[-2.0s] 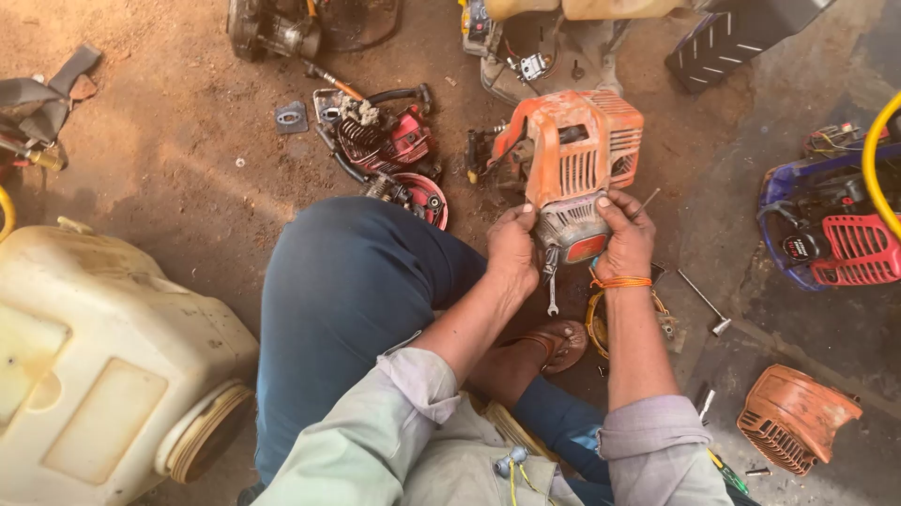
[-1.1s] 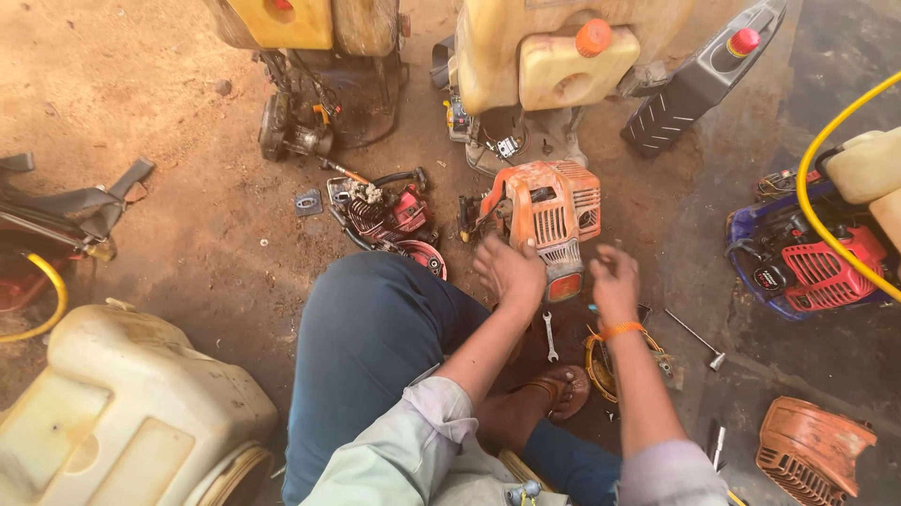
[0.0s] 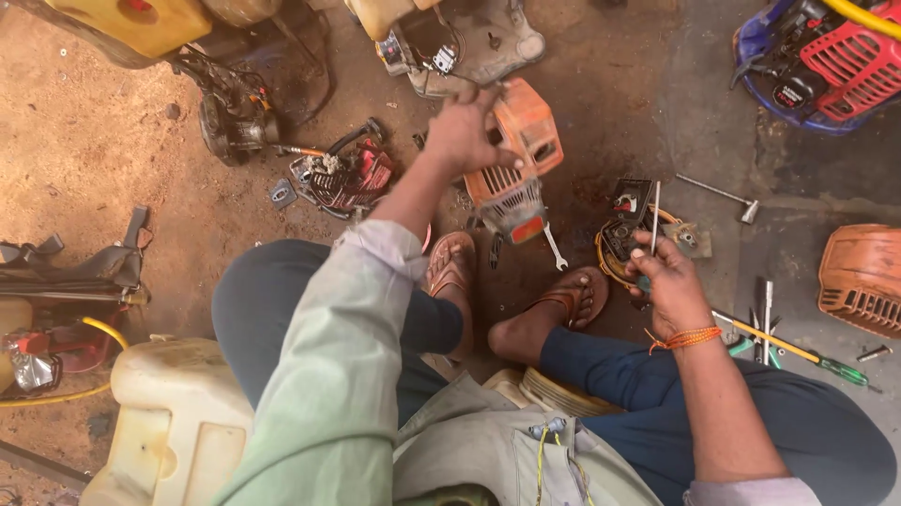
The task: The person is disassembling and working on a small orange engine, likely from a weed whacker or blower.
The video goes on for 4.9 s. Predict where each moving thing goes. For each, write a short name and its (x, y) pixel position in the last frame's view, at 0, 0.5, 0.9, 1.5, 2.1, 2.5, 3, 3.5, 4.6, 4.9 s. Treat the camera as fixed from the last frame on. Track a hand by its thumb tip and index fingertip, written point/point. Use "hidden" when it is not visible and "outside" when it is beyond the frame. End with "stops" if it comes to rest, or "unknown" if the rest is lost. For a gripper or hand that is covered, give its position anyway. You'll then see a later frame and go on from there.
orange engine with pump: (510, 157) (526, 179) (518, 194) (511, 183) (506, 161) (505, 160) (504, 162) (503, 160) (508, 175) (508, 175)
blue T-handle hex key: (652, 246) (637, 244) (633, 230) (580, 113) (549, 100) (540, 108) (529, 118) (534, 124) (534, 123) (533, 110)
left hand: (517, 171)/(496, 83) (552, 217)/(547, 142) (559, 203)/(538, 152) (553, 231)/(546, 171) (554, 224)/(546, 171) (556, 222)/(547, 172) (554, 224)/(547, 170) (553, 224)/(548, 168) (549, 183)/(540, 171) (529, 129)/(535, 129)
right hand: (637, 254)/(634, 240) (623, 258)/(630, 234) (623, 253)/(631, 227) (584, 117)/(585, 88) (543, 92)/(533, 73) (533, 96)/(519, 86) (524, 107)/(524, 93) (511, 90)/(518, 98) (533, 105)/(519, 95) (521, 92)/(518, 87)

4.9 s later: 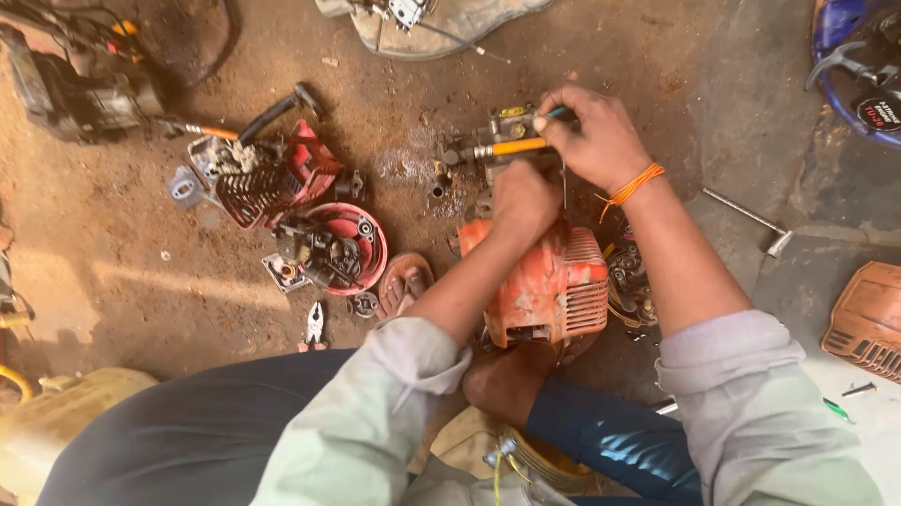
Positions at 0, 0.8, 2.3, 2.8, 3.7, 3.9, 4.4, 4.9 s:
left hand: (553, 171)/(559, 164) (559, 179)/(558, 173) (577, 181)/(566, 181) (580, 179)/(566, 179) (576, 181)/(562, 187) (569, 173)/(566, 170) (573, 180)/(575, 175) (569, 179)/(560, 183)
right hand: (548, 123)/(543, 114) (570, 127)/(578, 111) (562, 124)/(567, 102) (563, 99)/(579, 96) (555, 103)/(567, 101) (579, 91)/(584, 97) (575, 92)/(582, 103) (561, 118)/(575, 103)

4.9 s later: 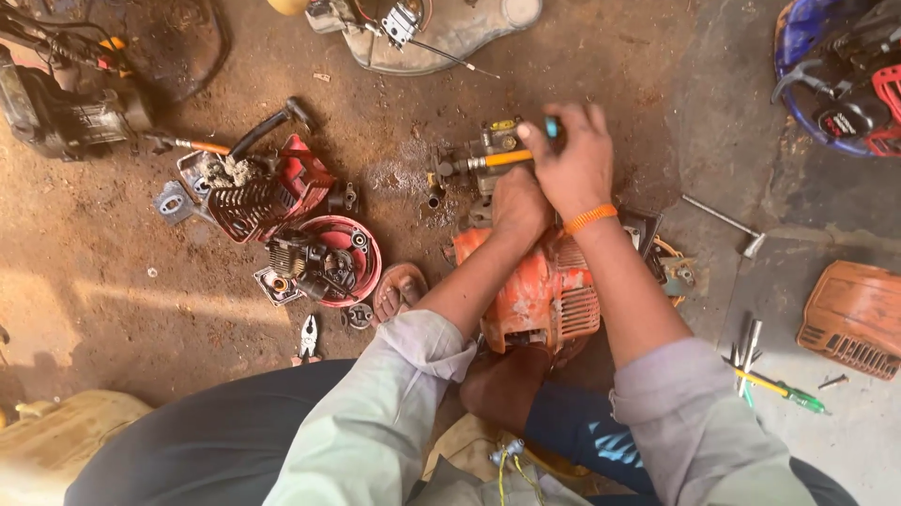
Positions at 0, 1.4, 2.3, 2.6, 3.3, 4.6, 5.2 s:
right hand: (544, 124)/(556, 110) (557, 110)/(577, 99) (561, 118)/(571, 108) (573, 115)/(576, 115) (612, 137)/(673, 129) (562, 120)/(577, 111) (530, 144)/(542, 110)

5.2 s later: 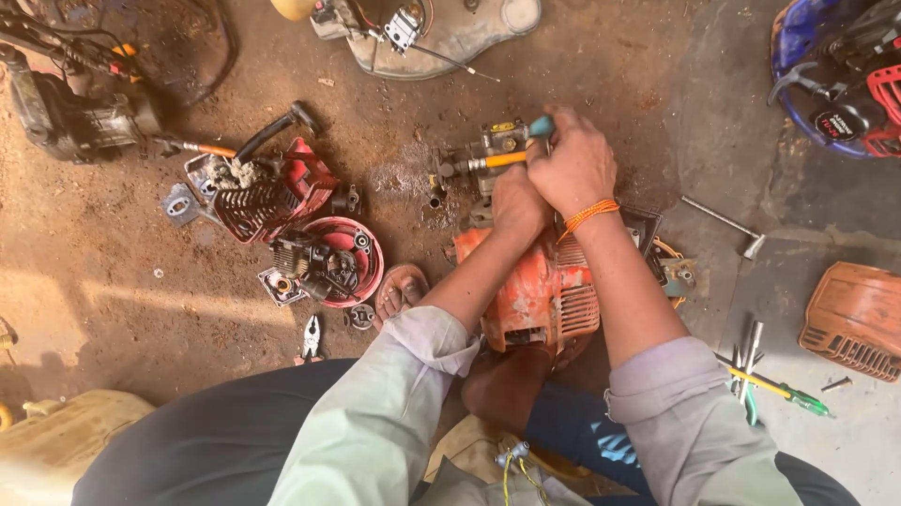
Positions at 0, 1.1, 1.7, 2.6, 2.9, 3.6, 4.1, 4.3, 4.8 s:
left hand: (551, 181)/(537, 183) (555, 164)/(534, 164) (551, 162)/(547, 165) (561, 172)/(543, 176) (554, 176)/(548, 171) (550, 172)/(540, 158) stops
right hand: (538, 140)/(550, 107) (540, 200)/(542, 200) (549, 216)/(547, 215) stops

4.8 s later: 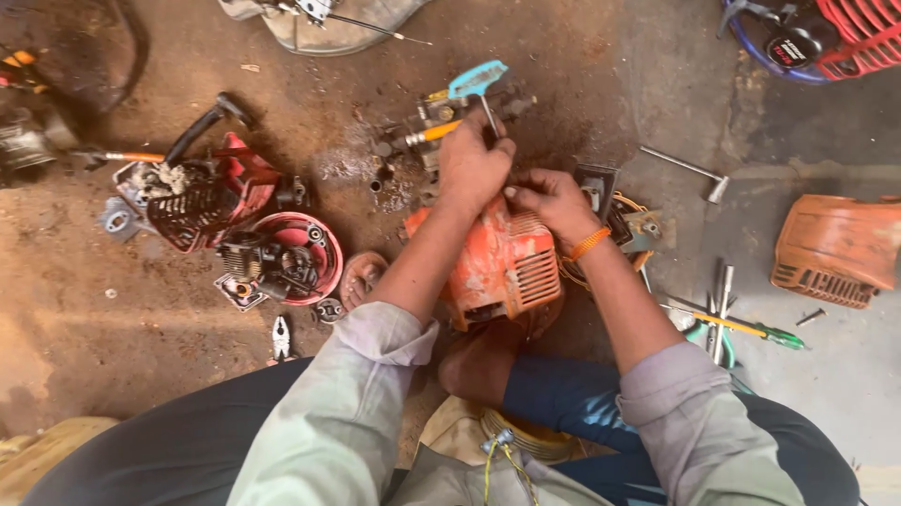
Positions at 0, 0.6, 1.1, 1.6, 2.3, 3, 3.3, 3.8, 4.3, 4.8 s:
blue T-handle hex key: (487, 110) (489, 115) (487, 113) (497, 118) (497, 120) (496, 119) (491, 108) (466, 138) (390, 151) (390, 163)
left hand: (503, 141)/(497, 131) (502, 146)/(498, 137) (504, 146)/(498, 134) (509, 153)/(500, 143) (513, 157)/(498, 142) (515, 156)/(497, 149) (516, 137)/(507, 132) (504, 170)/(496, 168) (422, 203)/(397, 194) (405, 198)/(402, 191)
right hand: (512, 194)/(507, 193) (513, 199)/(510, 197) (509, 196)/(507, 193) (514, 200)/(509, 195) (513, 196)/(508, 195) (513, 199)/(509, 196) (515, 182)/(516, 180) (634, 251)/(626, 236) (653, 239)/(648, 227) (502, 227)/(501, 213)

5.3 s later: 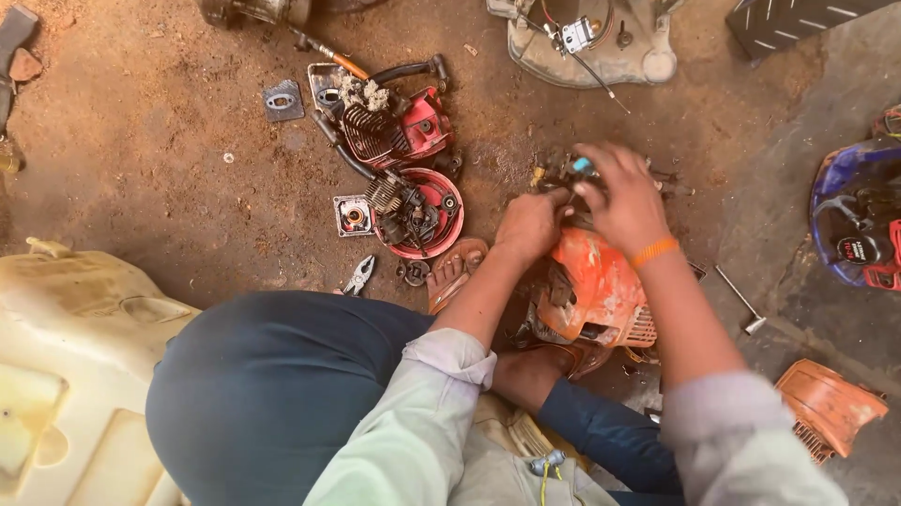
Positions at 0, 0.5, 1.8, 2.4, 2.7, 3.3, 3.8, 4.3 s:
left hand: (569, 212)/(568, 205) (552, 186)/(544, 188) (558, 206)/(566, 209) (550, 205)/(559, 206) (548, 199)/(554, 203) (567, 164)/(570, 166) (576, 168)/(586, 166) (582, 173)/(577, 173)
right hand: (579, 188)/(582, 149) (595, 155)/(584, 132) (549, 154)/(558, 146) (565, 136)/(569, 154) (583, 136)/(573, 133) (589, 134)/(585, 124) (595, 146)/(576, 143) (606, 146)/(584, 145)

